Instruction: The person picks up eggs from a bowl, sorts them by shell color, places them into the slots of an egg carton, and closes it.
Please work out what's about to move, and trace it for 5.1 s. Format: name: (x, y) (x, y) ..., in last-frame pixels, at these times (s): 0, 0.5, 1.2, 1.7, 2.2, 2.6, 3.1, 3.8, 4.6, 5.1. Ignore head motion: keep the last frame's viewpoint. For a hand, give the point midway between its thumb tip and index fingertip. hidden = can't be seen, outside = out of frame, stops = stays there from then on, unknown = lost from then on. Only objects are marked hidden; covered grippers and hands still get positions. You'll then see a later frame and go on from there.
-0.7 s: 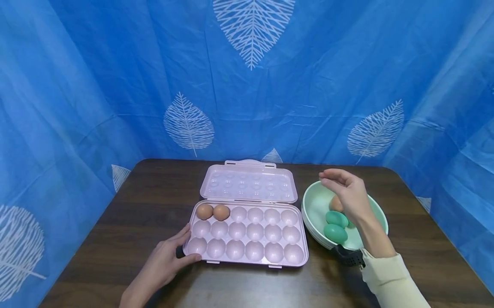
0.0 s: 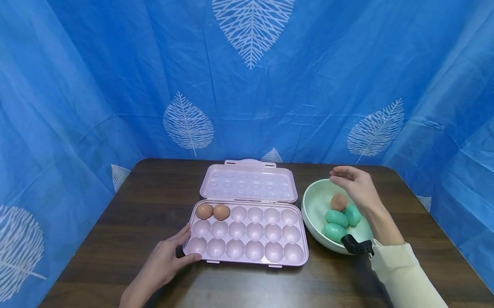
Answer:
brown egg: (339, 202) (339, 202) (339, 202) (338, 206) (329, 205) (328, 204) (327, 200) (327, 194) (325, 184) (320, 182)
right hand: (334, 172) (334, 181) (332, 188) (335, 197) (330, 203) (330, 200) (328, 194) (327, 189) (327, 179) (322, 178)

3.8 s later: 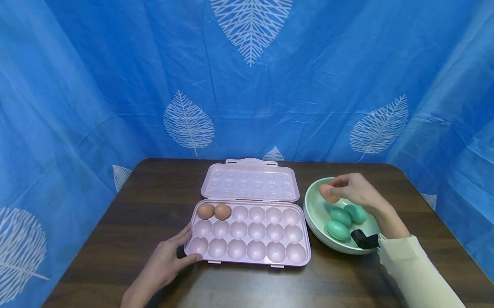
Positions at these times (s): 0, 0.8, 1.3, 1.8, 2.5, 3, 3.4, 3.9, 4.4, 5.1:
brown egg: (329, 192) (327, 182) (322, 180) (311, 182) (289, 194) (276, 199) (265, 199) (252, 202) (243, 203) (237, 212)
right hand: (330, 188) (329, 177) (324, 176) (315, 179) (290, 190) (278, 195) (268, 197) (253, 200) (243, 202) (238, 211)

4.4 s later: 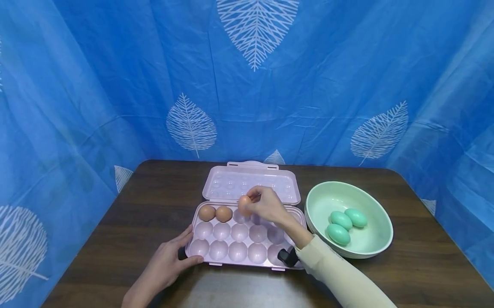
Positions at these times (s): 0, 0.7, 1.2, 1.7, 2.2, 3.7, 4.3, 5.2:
brown egg: (245, 205) (239, 214) stops
right hand: (245, 204) (239, 214) (239, 216) (240, 214) (246, 208) (261, 196) (283, 194) (306, 197)

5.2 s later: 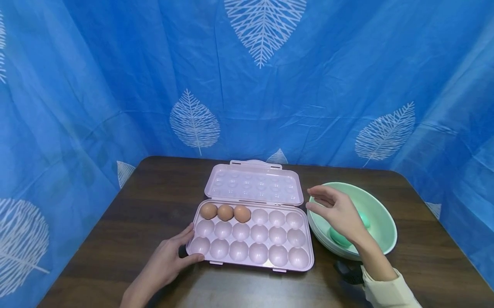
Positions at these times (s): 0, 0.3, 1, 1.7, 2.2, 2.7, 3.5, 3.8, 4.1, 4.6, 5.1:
green egg: (339, 237) (339, 237) (339, 237) (339, 237) (339, 237) (344, 240) (339, 236) (340, 230) (342, 225) (345, 221) (341, 218)
right hand: (310, 198) (316, 201) (328, 212) (331, 216) (333, 224) (332, 230) (332, 228) (337, 219) (341, 214) (347, 209) (344, 206)

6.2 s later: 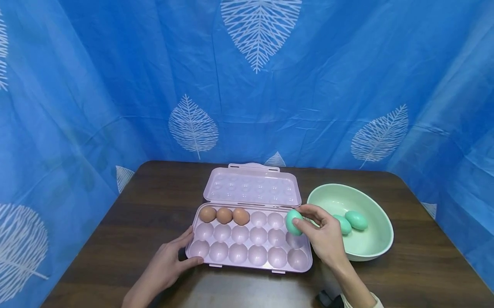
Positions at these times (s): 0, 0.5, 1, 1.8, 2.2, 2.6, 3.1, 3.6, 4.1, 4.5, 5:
green egg: (294, 222) (271, 226) (243, 230) (212, 226) (203, 228) stops
right hand: (298, 214) (274, 219) (245, 223) (212, 220) (205, 221) (205, 221) (201, 223) (205, 222) (214, 219) (218, 220) (221, 220)

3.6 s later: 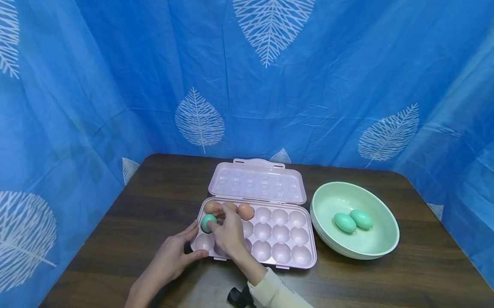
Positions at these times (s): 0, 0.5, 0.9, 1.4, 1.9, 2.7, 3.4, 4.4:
right hand: (211, 217) (219, 214) (225, 215) (228, 216) (243, 215) (269, 218) (296, 219) (326, 218)

